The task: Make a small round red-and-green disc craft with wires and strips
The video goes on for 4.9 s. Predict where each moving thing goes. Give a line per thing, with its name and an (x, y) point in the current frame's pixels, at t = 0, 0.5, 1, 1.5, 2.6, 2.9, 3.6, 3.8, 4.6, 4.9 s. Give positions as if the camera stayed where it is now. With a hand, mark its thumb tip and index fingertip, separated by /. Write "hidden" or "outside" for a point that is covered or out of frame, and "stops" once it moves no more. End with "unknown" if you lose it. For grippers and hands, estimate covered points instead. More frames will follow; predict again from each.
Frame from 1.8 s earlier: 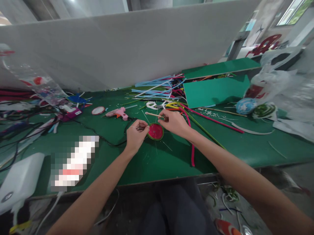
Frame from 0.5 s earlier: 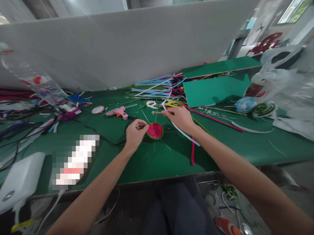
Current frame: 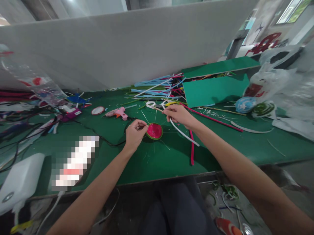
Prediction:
red-and-green disc with wire spokes: (155, 131) (155, 132) (155, 132) (155, 132) (155, 132) (155, 132) (155, 132) (155, 132) (153, 129) (150, 124)
thin wooden stick: (160, 110) (166, 111) (166, 109) (166, 110) (166, 110) (166, 110) (166, 109) (166, 108) (176, 99) (169, 103)
left hand: (148, 127)/(147, 126) (149, 127)/(147, 126) (148, 127)/(147, 126) (148, 127)/(147, 126) (149, 127)/(147, 126) (149, 127)/(148, 126) (148, 127)/(147, 126) (149, 127)/(148, 126) (146, 124)/(145, 124) (141, 121)/(139, 121)
right hand: (164, 112)/(164, 116) (162, 118)/(163, 122) (164, 122)/(165, 120) (165, 123)/(166, 121) (162, 118)/(167, 121) (162, 119)/(166, 121) (165, 121)/(166, 120) (168, 122)/(167, 119) (171, 107)/(170, 103) (162, 111)/(163, 115)

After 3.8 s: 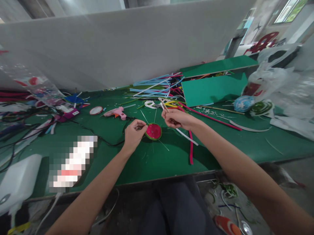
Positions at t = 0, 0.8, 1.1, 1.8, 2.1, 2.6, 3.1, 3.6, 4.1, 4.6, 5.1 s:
red-and-green disc with wire spokes: (154, 132) (152, 128) (148, 124) (154, 128) (154, 128) (154, 129) (154, 130) (154, 130) (154, 130) (154, 130) (156, 125)
thin wooden stick: (164, 108) (174, 98) (168, 103) (164, 110) (164, 111) (162, 112) (162, 113) (160, 114) (161, 114) (161, 115) (164, 110)
left hand: (147, 127)/(146, 126) (145, 124)/(143, 124) (140, 121)/(137, 120) (146, 124)/(144, 122) (146, 123)/(146, 124) (146, 124)/(146, 125) (147, 124)/(147, 125) (146, 126)/(146, 126) (147, 125)/(147, 126) (147, 125)/(147, 125) (148, 124)/(148, 123)
right hand: (167, 121)/(165, 118) (170, 107)/(168, 102) (161, 111)/(162, 115) (157, 122)/(159, 122) (157, 122)/(159, 123) (157, 123)/(158, 123) (158, 123)/(158, 124) (158, 124)/(158, 125) (159, 124)/(158, 125) (158, 125)/(158, 125) (160, 120)/(160, 120)

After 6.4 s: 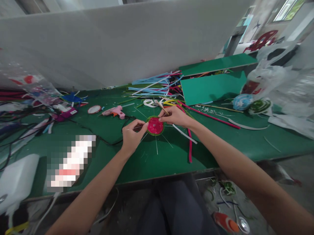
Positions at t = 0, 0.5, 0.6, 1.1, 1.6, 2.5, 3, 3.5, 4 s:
thin wooden stick: (163, 109) (162, 111) (162, 111) (162, 111) (164, 99) (153, 122) (154, 117) (156, 121) (156, 122)
right hand: (158, 121)/(159, 121) (157, 123)/(158, 122) (157, 122)/(158, 122) (157, 124)/(158, 123) (164, 102)/(167, 110) (156, 119)/(161, 119) (157, 113)/(162, 114) (160, 117)/(162, 119) (160, 121)/(161, 121)

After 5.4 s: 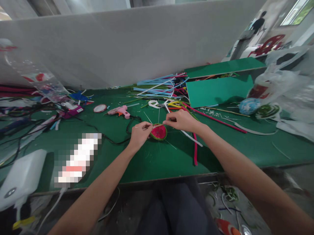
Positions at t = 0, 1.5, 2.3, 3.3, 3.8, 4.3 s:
red-and-green disc with wire spokes: (159, 132) (159, 133) (159, 133) (158, 131) (156, 126) (160, 124)
thin wooden stick: (160, 124) (161, 126) (161, 123) (174, 124) stops
left hand: (153, 127)/(154, 128) (153, 127)/(154, 129) (152, 127)/(154, 128) (152, 126)/(153, 127) (149, 121)/(150, 122) (156, 123)/(156, 126)
right hand: (164, 122)/(169, 124) (164, 124)/(168, 125) (165, 121)/(171, 124) (182, 100)/(180, 103) (173, 115)/(171, 117) (162, 124)/(165, 131)

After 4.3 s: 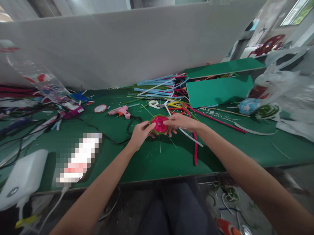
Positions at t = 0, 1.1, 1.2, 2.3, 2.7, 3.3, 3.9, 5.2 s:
red-and-green disc with wire spokes: (160, 124) (161, 122) (161, 123) (162, 119) (163, 119) (161, 119) (160, 118) (156, 119)
left hand: (156, 123)/(156, 126) (158, 128)/(159, 127) (158, 128)/(159, 127) (157, 126)/(153, 111) (155, 126)/(153, 114) (154, 123)/(152, 119) (152, 122)/(148, 116) (149, 119)/(149, 118)
right hand: (162, 124)/(165, 131) (163, 123)/(167, 127) (163, 123)/(166, 127) (179, 104)/(175, 101) (171, 121)/(169, 122) (170, 117)/(170, 118) (168, 118)/(171, 120) (162, 125)/(154, 107)

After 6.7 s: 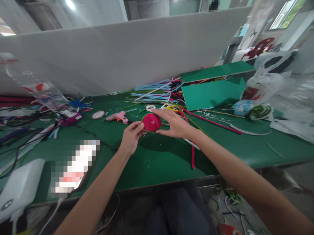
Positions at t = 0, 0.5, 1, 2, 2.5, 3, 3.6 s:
red-and-green disc with wire spokes: (152, 122) (152, 121) (151, 122) (146, 116) (151, 118) (156, 123) (166, 114)
left hand: (145, 124)/(143, 123) (146, 126)/(143, 125) (143, 124)/(140, 124) (141, 122)/(136, 122) (146, 124)/(144, 125) (146, 124)/(146, 124) (146, 126)/(146, 119)
right hand: (158, 130)/(150, 111) (161, 118)/(157, 116) (162, 117)/(158, 113) (165, 111)/(164, 103) (160, 117)/(159, 119) (163, 115)/(165, 117) (171, 107)/(165, 105)

